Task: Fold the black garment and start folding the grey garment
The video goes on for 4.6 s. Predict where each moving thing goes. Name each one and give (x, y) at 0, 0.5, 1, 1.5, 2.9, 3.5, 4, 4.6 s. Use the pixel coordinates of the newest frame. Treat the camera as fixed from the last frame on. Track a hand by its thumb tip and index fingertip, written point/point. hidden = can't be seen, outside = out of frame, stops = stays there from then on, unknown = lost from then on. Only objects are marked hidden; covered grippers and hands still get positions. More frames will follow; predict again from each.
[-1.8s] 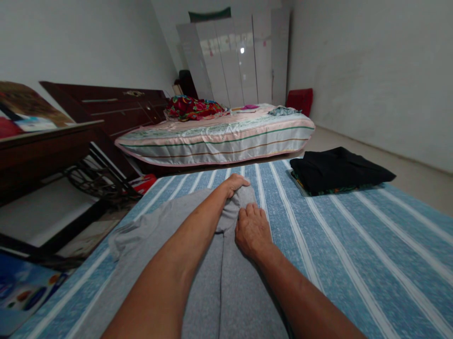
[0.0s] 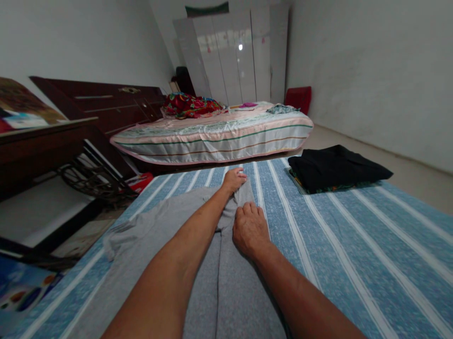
grey T-shirt: (195, 267) (198, 267) (197, 266) (194, 268) (186, 259) (190, 256) (180, 260) (191, 258)
left hand: (246, 181)/(245, 169) (246, 183)/(255, 180) (247, 183)/(252, 181) (249, 191)/(252, 190) (221, 228)/(223, 219) (224, 227)/(224, 223) stops
right hand: (239, 220)/(239, 214) (239, 220)/(239, 213) (239, 219)/(240, 212) (239, 219)/(240, 213) (253, 194)/(257, 197) (251, 188)/(254, 193) unknown

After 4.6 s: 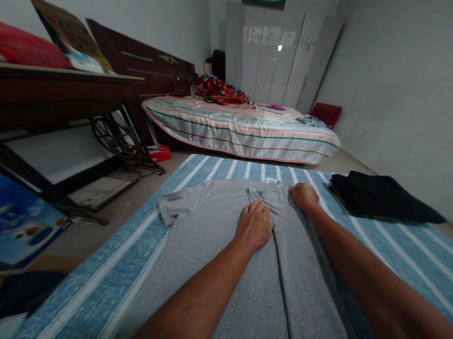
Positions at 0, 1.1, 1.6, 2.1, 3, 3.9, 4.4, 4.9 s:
grey T-shirt: (225, 239) (223, 234) (225, 233) (227, 232) (234, 239) stops
left hand: (272, 219)/(270, 216) (248, 207)/(252, 195) (253, 210)/(258, 207) (254, 212)/(258, 212) (297, 215)/(296, 213) (297, 201)/(298, 201) (294, 198)/(296, 197) (289, 189)/(291, 190)
right hand: (290, 190)/(294, 193) (273, 194)/(269, 197) (271, 197)/(275, 195) (275, 191)/(278, 196) (321, 192)/(324, 197) (322, 190)/(324, 190) (314, 189)/(316, 189) (299, 192)/(298, 191)

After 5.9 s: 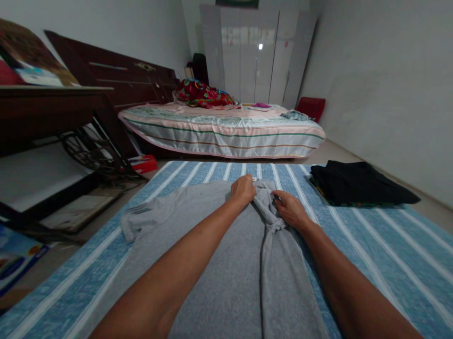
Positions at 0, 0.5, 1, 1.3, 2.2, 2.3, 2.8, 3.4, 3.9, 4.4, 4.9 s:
grey T-shirt: (211, 247) (210, 247) (210, 246) (208, 245) (204, 244) (204, 245) (205, 246) (206, 246) (206, 247) (210, 253) (214, 257)
left hand: (250, 186)/(253, 183) (268, 192)/(272, 192) (267, 192)/(269, 191) (287, 224)/(273, 213) (241, 222)/(244, 217) (249, 216)/(251, 206) (258, 205)/(256, 205) (247, 198)/(247, 202) (250, 203)/(253, 198) (265, 202)/(268, 195) (268, 204)/(269, 199)
right hand: (277, 202)/(269, 194) (276, 201)/(271, 193) (277, 202)/(271, 192) (276, 196)/(269, 186) (272, 194)/(267, 191) (271, 195)/(267, 191) (268, 195)/(268, 192) (266, 196)/(267, 192) (266, 196)/(267, 191) (267, 198)/(268, 191) (270, 201)/(273, 193)

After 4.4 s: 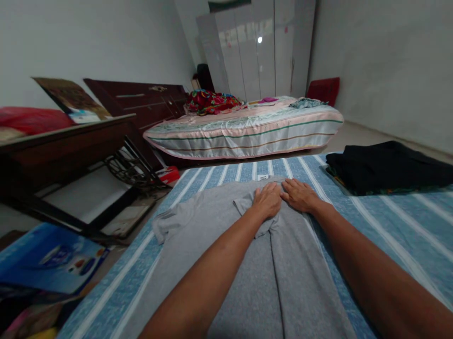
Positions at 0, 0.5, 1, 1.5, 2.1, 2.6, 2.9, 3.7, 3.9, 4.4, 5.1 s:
grey T-shirt: (230, 249) (238, 251) (241, 248) (243, 249) (240, 250) (231, 247) (229, 244) (226, 244) (226, 244) (227, 245) (230, 246)
left hand: (278, 197)/(281, 189) (281, 199)/(282, 193) (281, 199)/(283, 192) (280, 199)/(281, 190) (281, 196)/(278, 183) (277, 194)/(276, 180) (249, 190)/(247, 187) (263, 237)/(261, 234) (258, 231)/(259, 233) (268, 244)/(265, 245) (236, 210)/(234, 208)
right hand: (280, 193)/(281, 186) (283, 195)/(287, 187) (282, 193)/(279, 187) (285, 201)/(280, 196) (278, 209)/(278, 196) (275, 219)/(280, 198) (275, 220)/(279, 198) (274, 218)/(280, 197) (274, 218)/(280, 197) (274, 220)/(280, 197) (274, 223)/(280, 197)

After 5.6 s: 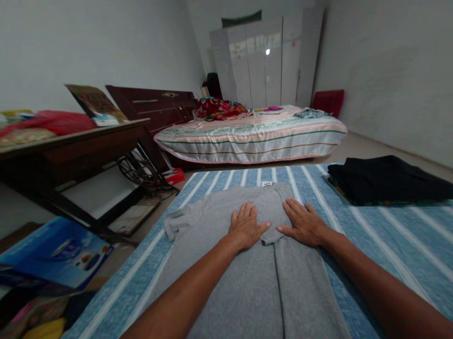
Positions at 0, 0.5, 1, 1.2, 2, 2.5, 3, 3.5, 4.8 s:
grey T-shirt: (236, 250) (236, 250) (236, 250) (236, 250) (236, 250) (236, 250) (243, 258) (241, 266) (230, 282)
left hand: (269, 223)/(255, 208) (278, 233)/(263, 215) (283, 259)/(266, 232) (290, 323)/(271, 268) unknown
right hand: (277, 228)/(284, 205) (278, 229)/(284, 206) (280, 231)/(285, 209) (281, 230)/(285, 208) outside unknown

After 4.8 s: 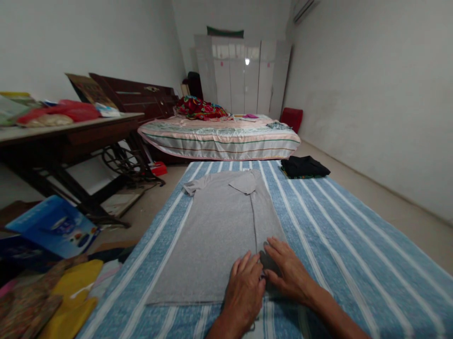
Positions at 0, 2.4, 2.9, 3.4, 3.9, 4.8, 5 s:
left hand: (260, 281)/(266, 268) (269, 203)/(264, 196) (275, 213)/(269, 204) unknown

